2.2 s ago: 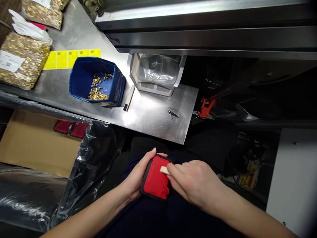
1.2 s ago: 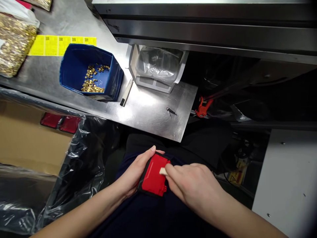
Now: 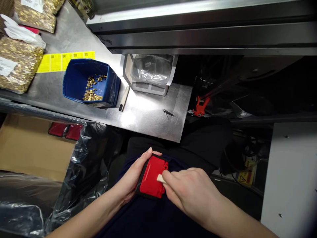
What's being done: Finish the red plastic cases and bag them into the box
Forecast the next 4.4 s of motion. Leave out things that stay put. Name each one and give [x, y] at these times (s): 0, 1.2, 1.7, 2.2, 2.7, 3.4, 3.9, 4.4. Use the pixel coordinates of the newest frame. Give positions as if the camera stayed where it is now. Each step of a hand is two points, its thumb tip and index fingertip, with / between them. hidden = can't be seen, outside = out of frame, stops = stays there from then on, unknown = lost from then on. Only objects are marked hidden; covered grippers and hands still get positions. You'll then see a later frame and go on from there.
red plastic case with black rim: [153, 177] [151, 174] [150, 174] [148, 174] [129, 162] [122, 153] [124, 153] [132, 155]
beige half-round scraper: [161, 178] [164, 170] [155, 179] [154, 157] [146, 124] stops
orange air blow gun: [201, 106] [201, 106] [201, 106] [201, 106] [201, 106] [193, 131] [143, 159] [154, 157]
left hand: [152, 148]/[161, 155] [152, 148]/[160, 155] [151, 146]/[160, 153] [147, 145]/[157, 151] [118, 147]/[131, 143] [115, 145]/[121, 137] [117, 145]/[125, 139] [131, 168]/[133, 140]
right hand: [167, 180]/[168, 183] [168, 179]/[170, 182] [162, 178]/[166, 181] [157, 161]/[158, 160] [188, 109]/[184, 107] [195, 128]/[188, 126] [149, 162]/[154, 159] [151, 167]/[166, 160]

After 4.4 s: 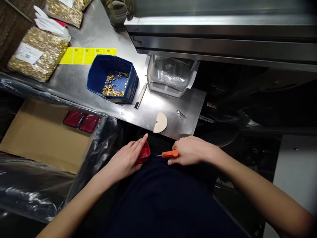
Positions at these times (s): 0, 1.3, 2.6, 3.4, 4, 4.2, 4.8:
red plastic case with black rim: [143, 151] [163, 156] [171, 123] [177, 122] stops
orange air blow gun: [170, 154] [217, 137] [212, 108] stops
small clear plastic bag: hidden hidden hidden hidden [202, 139] [213, 154] [218, 150]
left hand: [144, 164]/[148, 136] [160, 156]/[161, 136] [166, 117]/[163, 112] [172, 77]/[172, 80] [197, 127]/[201, 116] [210, 146]/[216, 139] [214, 153]/[212, 152]
right hand: [166, 164]/[179, 159] [219, 138]/[209, 132] [200, 135]/[197, 133] [203, 145]/[197, 144] [205, 128]/[195, 127] [213, 144]/[205, 142] [213, 144]/[211, 150]

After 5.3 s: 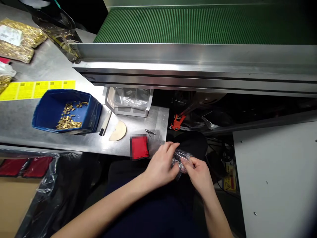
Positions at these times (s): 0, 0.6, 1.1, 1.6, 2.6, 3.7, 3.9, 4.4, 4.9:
red plastic case with black rim: [140, 147] [140, 147] [139, 150] [136, 180] [151, 158] [142, 147] [137, 152] [134, 156] [131, 160]
small clear plastic bag: [181, 161] [158, 178] [117, 174] [134, 170] [150, 154] [140, 146] [136, 151] [137, 153] [135, 158]
left hand: [175, 160]/[180, 145] [145, 185]/[148, 186] [105, 179]/[104, 186] [125, 173]/[127, 174] [146, 169]/[147, 167] [134, 150]/[137, 140] [132, 150]/[128, 140] [121, 158]/[122, 157] [116, 167]/[111, 177]
right hand: [183, 159]/[190, 172] [161, 172]/[166, 172] [143, 156]/[140, 160] [148, 190]/[146, 192] [157, 164]/[152, 163] [138, 146]/[138, 146] [140, 141]/[141, 145] [156, 151]/[149, 149] [157, 152]/[152, 151]

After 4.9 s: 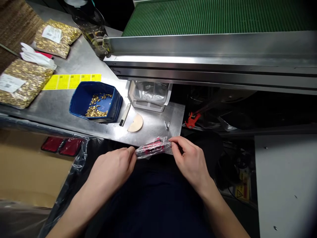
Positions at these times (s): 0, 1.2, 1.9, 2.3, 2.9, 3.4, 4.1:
red plastic case with black rim: [151, 148] [163, 146] [159, 146] [159, 159] [153, 188] [157, 168] [176, 160]
small clear plastic bag: [153, 147] [163, 148] [159, 145] [160, 159] [153, 193] [158, 168] [177, 164]
left hand: [135, 153]/[131, 162] [159, 156]/[167, 153] [161, 147]/[155, 135] [160, 150]/[164, 142] [160, 161]/[170, 164] [155, 175]/[155, 156] [171, 180]/[171, 147]
right hand: [174, 144]/[169, 143] [166, 148]/[163, 148] [165, 144]/[157, 140] [170, 146]/[166, 147] [165, 180]/[162, 181] [174, 168]/[173, 166] [182, 152]/[184, 151]

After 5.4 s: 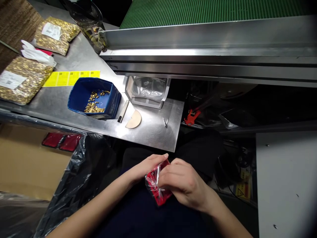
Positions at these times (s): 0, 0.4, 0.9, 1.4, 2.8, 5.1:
red plastic case with black rim: [158, 182] [164, 180] [156, 152] [158, 154] outside hidden
small clear plastic bag: [158, 182] [167, 181] [154, 151] [155, 153] outside hidden
left hand: [170, 155]/[170, 168] [161, 163]/[164, 149] [158, 154]/[161, 149] [154, 150]/[163, 153] outside unknown
right hand: [166, 181]/[157, 192] [166, 156]/[167, 158] [167, 160]/[161, 162] [162, 164]/[160, 165] [151, 150]/[154, 142] unknown

